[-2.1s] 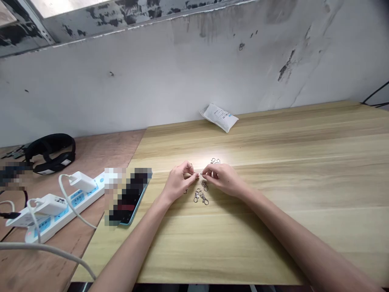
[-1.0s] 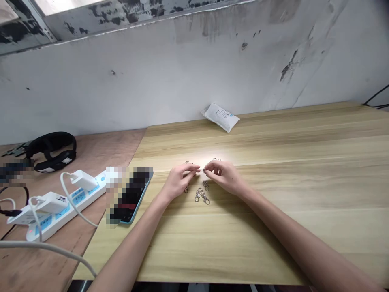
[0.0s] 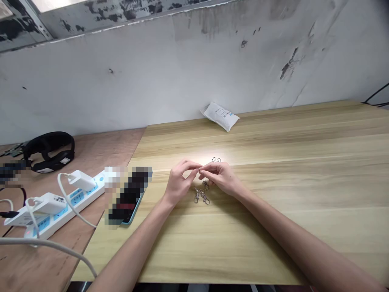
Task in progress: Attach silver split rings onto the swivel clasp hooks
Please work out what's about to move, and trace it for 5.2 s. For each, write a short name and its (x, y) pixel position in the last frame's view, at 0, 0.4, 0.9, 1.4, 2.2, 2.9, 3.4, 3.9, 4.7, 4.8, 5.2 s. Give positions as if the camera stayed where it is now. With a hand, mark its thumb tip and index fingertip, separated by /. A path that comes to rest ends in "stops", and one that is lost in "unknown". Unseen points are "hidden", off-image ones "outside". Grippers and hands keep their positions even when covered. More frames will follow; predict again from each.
silver swivel clasp: (201, 175) (191, 191) (190, 191) (199, 173) (200, 168) stops
left hand: (200, 169)/(204, 168) (199, 171)/(200, 171) (194, 170)/(195, 171) (194, 170)/(196, 171) (195, 171)/(196, 172) (195, 171)/(196, 171) (194, 167)/(193, 169) (196, 164)/(194, 164) (197, 165)/(195, 166) (197, 165)/(195, 164) (197, 167)/(196, 167)
right hand: (200, 173)/(198, 174) (201, 172)/(200, 175) (193, 191)/(197, 197) (201, 177)/(200, 179) (203, 167)/(201, 168) (202, 167)/(200, 167) (203, 168)/(201, 169) (201, 169)/(200, 172) stops

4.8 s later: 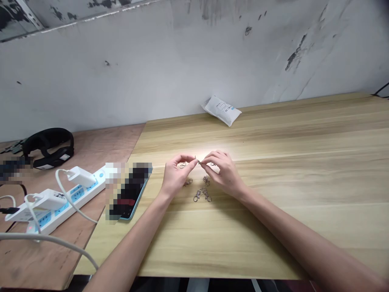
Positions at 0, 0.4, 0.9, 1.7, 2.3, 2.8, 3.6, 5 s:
silver swivel clasp: (201, 162) (200, 165) (202, 167) (196, 179) stops
silver swivel clasp: (230, 173) (230, 173) (230, 173) (230, 173) (223, 170) (209, 168) (204, 168) (203, 167)
silver split ring: (198, 161) (197, 163) (197, 165) (197, 173) stops
silver split ring: hidden hidden hidden (184, 164) (186, 164) (193, 162) (195, 162) (200, 166)
left hand: (198, 161)/(196, 159) (198, 163)/(197, 162) (197, 167)/(198, 169) (183, 159)/(186, 157) (187, 165)/(186, 165) (193, 163)/(193, 162) (193, 164)/(197, 162) (197, 167)/(200, 168)
right hand: (203, 164)/(201, 167) (201, 166)/(200, 169) (203, 166)/(203, 170) (225, 167)/(234, 172) (227, 171)/(229, 174) (214, 168)/(211, 169) (207, 167)/(206, 170) (202, 165)/(200, 168)

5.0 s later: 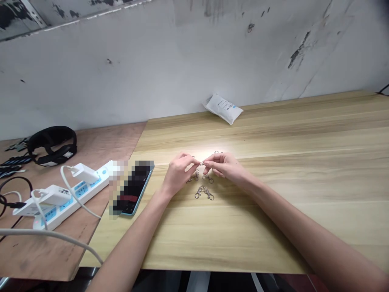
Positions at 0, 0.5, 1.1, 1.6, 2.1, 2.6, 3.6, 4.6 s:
right hand: (203, 162)/(202, 166) (203, 161)/(201, 165) (204, 161)/(201, 161) (207, 163)/(199, 159) (206, 158)/(202, 157) (208, 160)/(204, 159) stops

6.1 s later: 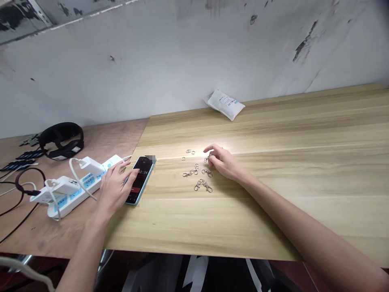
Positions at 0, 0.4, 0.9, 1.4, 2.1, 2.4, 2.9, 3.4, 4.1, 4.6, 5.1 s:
silver swivel clasp: hidden hidden (215, 153) (214, 155) (210, 157) (206, 154) (206, 155) (205, 156) (207, 154) stops
silver split ring: (184, 159) (184, 159) (185, 157) (180, 160) (189, 158) (196, 154) (200, 157) (201, 157) (203, 155) stops
left hand: (136, 171)/(140, 169) (183, 155)/(184, 151) (185, 157)/(184, 159) (180, 160)/(179, 163) (190, 159)/(189, 158) (198, 155)/(196, 156) (201, 159)/(198, 159) (201, 159)/(199, 160) (204, 159)/(203, 157) (203, 156)/(202, 159) (203, 155)/(203, 156)
right hand: (212, 157)/(205, 154) (213, 161)/(206, 159) (217, 156)/(215, 158) (217, 156)/(215, 159) (213, 157)/(211, 158) (210, 155)/(210, 156) (209, 154)/(208, 156) (208, 155)/(207, 158) (209, 152)/(208, 157) (208, 154)/(207, 158) (211, 152)/(210, 156)

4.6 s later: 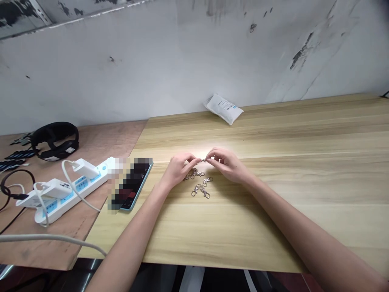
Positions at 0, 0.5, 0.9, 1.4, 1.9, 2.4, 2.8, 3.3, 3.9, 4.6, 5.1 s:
silver swivel clasp: (204, 160) (206, 157) (206, 160) (206, 156) (206, 156) (200, 167) stops
silver swivel clasp: hidden hidden hidden hidden hidden (216, 156) (216, 156) (212, 157) (211, 158) (205, 167) (209, 167)
silver split ring: (201, 160) (202, 158) (202, 161) (202, 158) (200, 157) (198, 169) hidden hidden hidden hidden hidden
left hand: (201, 161)/(200, 164) (201, 160)/(202, 161) (199, 161)/(198, 164) (202, 161)/(202, 162) (199, 159)/(199, 161) (199, 164)/(199, 167) (192, 158)/(194, 156) (191, 158)/(191, 155) (188, 156)/(188, 159) (194, 156)/(194, 159) (196, 158)/(197, 155)
right hand: (207, 159)/(206, 163) (209, 157)/(208, 161) (207, 159)/(206, 164) (206, 155)/(205, 159) (207, 155)/(206, 159) (220, 153)/(218, 150) (217, 157)/(215, 157) (213, 157)/(212, 160) (212, 158)/(213, 161) (207, 167)/(208, 168) (212, 166)/(211, 168)

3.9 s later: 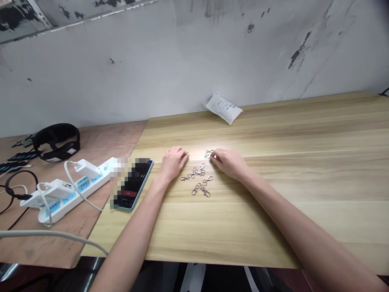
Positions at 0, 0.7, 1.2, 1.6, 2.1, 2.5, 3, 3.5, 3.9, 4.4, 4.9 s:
silver swivel clasp: (211, 157) (205, 166) (208, 166) (206, 158) (203, 158) (203, 156) stops
silver split ring: (188, 155) (194, 155) (196, 154) (200, 157) stops
left hand: (188, 155)/(188, 158) (194, 156)/(194, 158) (196, 157)/(197, 154) (199, 155)/(197, 156) stops
right hand: (212, 157)/(212, 161) (207, 166)/(208, 167) (212, 165)/(211, 167) (207, 160)/(206, 161) stops

